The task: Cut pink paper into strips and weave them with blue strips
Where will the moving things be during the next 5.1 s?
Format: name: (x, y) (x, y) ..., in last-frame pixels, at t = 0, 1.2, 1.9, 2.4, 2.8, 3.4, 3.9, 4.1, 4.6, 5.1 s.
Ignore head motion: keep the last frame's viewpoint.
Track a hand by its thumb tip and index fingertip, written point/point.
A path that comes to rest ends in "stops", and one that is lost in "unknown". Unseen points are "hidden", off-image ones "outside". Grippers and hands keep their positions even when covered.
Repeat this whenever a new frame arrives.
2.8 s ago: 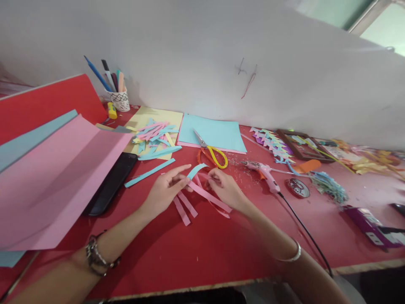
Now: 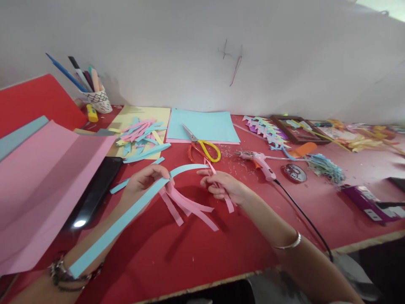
woven blue and pink paper strips: (168, 180) (172, 186) (175, 186) (182, 187) (185, 187) (185, 183) (185, 185) (186, 185) (187, 187) (189, 189)
folded pink paper strip: (220, 184) (221, 179) (211, 183) (209, 184) (206, 184) (200, 200) (201, 202) (201, 203) (200, 207) (204, 204)
left hand: (172, 179)/(167, 180) (174, 182)/(174, 185) (177, 181)/(177, 185) (177, 182)/(179, 185) (178, 183)/(180, 186) (178, 181)/(180, 175) (180, 183)/(183, 179) (180, 184)/(183, 182) (182, 186)/(182, 188) (186, 187)/(186, 189)
right hand: (207, 181)/(200, 174) (211, 163)/(207, 171) (201, 175)/(199, 186) (201, 172)/(200, 185) (198, 174)/(199, 190) (192, 188)/(199, 202) (190, 190)/(202, 202) (191, 193)/(203, 202) (192, 196)/(206, 203) (190, 189)/(198, 199)

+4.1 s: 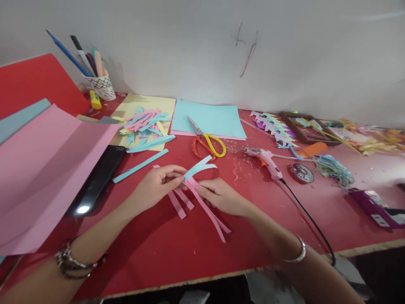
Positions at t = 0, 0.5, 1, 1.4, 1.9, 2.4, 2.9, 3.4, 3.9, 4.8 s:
woven blue and pink paper strips: (190, 179) (191, 181) (194, 183) (194, 183) (197, 184) (198, 185) (179, 177) (131, 192) (136, 186) (176, 182)
folded pink paper strip: (205, 198) (205, 202) (209, 200) (210, 201) (213, 204) (213, 206) (198, 195) (139, 241) (162, 228) (193, 206)
folded pink paper strip: (178, 200) (178, 200) (178, 200) (178, 200) (178, 200) (178, 200) (178, 200) (164, 191) (178, 189) (244, 183)
left hand: (185, 178)/(187, 176) (187, 179)/(186, 182) (191, 181)/(190, 182) (190, 182)/(192, 183) (193, 185)/(193, 190) (193, 187)/(186, 198) (181, 172)/(174, 185) (139, 179)/(128, 191) (150, 175)/(134, 188) (176, 178)/(164, 187)
right hand: (195, 187)/(207, 197) (196, 190)/(211, 198) (195, 184)/(202, 194) (196, 184)/(206, 197) (194, 185)/(191, 190) (193, 186)/(191, 198) (194, 182)/(191, 186) (157, 187)/(153, 184) (189, 165)/(180, 171) (222, 158)/(229, 161)

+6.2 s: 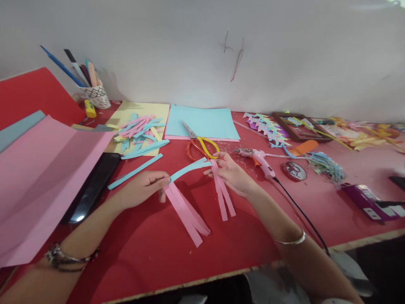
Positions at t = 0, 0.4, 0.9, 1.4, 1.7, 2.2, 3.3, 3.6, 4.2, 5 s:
folded pink paper strip: (190, 208) (190, 207) (191, 204) (193, 197) (193, 196) (192, 196) (194, 197) (193, 198) (193, 198) (192, 203)
folded pink paper strip: (221, 187) (224, 190) (223, 185) (228, 183) (222, 178) (228, 178) (222, 178) (220, 179) (219, 176) (214, 174)
right hand: (211, 170)/(215, 158) (213, 162)/(211, 158) (210, 172)/(205, 168) (214, 166)/(213, 171) (212, 174)/(205, 169) (212, 161)/(213, 169) (214, 158)/(214, 168) (214, 160)/(215, 170) (215, 161)/(215, 168) (212, 162)/(213, 171)

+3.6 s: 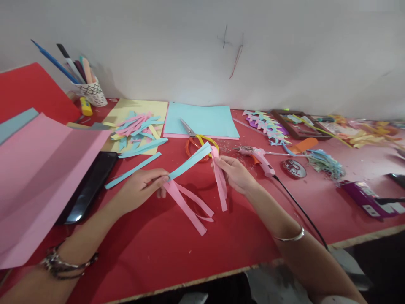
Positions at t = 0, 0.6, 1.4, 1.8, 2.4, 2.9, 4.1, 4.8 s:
woven blue and pink paper strips: (175, 182) (175, 182) (175, 182) (176, 183) (176, 184) (176, 184) (187, 193) (188, 193)
folded pink paper strip: (192, 197) (192, 197) (191, 202) (192, 203) (190, 206) (192, 206) (205, 208) (204, 212)
folded pink paper strip: (220, 178) (218, 175) (213, 173) (211, 173) (215, 175) (215, 181) (203, 197) (208, 204)
left hand: (168, 178)/(166, 191) (169, 176)/(164, 191) (169, 175)/(164, 190) (170, 176)/(165, 192) (169, 178)/(164, 192) (171, 177)/(166, 193) (182, 186)/(176, 202) (182, 184)/(177, 201)
right hand: (213, 158)/(214, 169) (214, 160)/(214, 166) (211, 161)/(212, 169) (210, 161)/(209, 167) (213, 160)/(215, 168) (207, 168)/(214, 176) (191, 180)/(184, 195) (188, 186)/(195, 196)

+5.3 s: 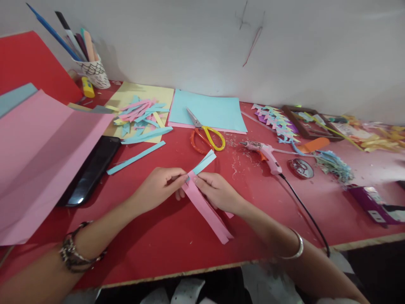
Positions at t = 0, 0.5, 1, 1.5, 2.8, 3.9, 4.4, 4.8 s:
woven blue and pink paper strips: (194, 186) (194, 186) (194, 186) (183, 171) (190, 173) (182, 195) (182, 196) (185, 196)
folded pink paper strip: (211, 207) (210, 206) (208, 207) (197, 183) (197, 180) (189, 197) (187, 202) (192, 202)
folded pink paper strip: (213, 198) (212, 197) (211, 197) (194, 173) (196, 173) (187, 191) (190, 192) (192, 190)
left hand: (189, 176)/(183, 192) (190, 175)/(187, 188) (190, 176)/(187, 186) (174, 163)/(171, 175) (179, 168)/(175, 183) (170, 194)/(163, 209) (172, 199)/(169, 206) (169, 197)/(177, 189)
right hand: (193, 177)/(195, 191) (192, 176)/(193, 195) (189, 179)/(204, 191) (199, 174)/(211, 183) (197, 170)/(192, 170) (184, 191)/(193, 196) (184, 193)/(194, 191) (187, 191)/(197, 194)

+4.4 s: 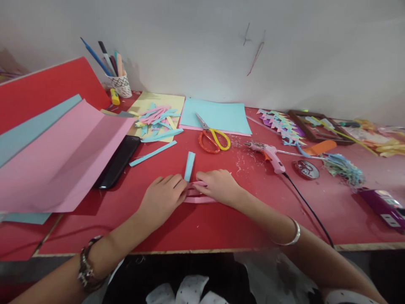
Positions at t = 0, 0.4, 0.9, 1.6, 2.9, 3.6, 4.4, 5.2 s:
folded pink paper strip: (194, 193) (199, 194) (198, 191) (200, 189) (199, 189) (204, 186) (202, 184) (199, 185)
folded pink paper strip: (197, 184) (199, 183) (195, 185) (199, 183) (199, 183) (203, 181) stops
left hand: (181, 189)/(179, 195) (179, 188)/(186, 182) (185, 183)/(187, 180) (188, 194)/(190, 180) (172, 227)/(189, 197) (179, 229)/(190, 197) (185, 227)/(192, 196) (188, 229)/(190, 193)
right hand: (192, 184)/(201, 185) (195, 182)/(203, 187) (194, 182)/(200, 189) (200, 179)/(200, 178) (206, 186)/(209, 193) (212, 190)/(207, 184) (212, 187)/(210, 189) (202, 188)/(206, 193)

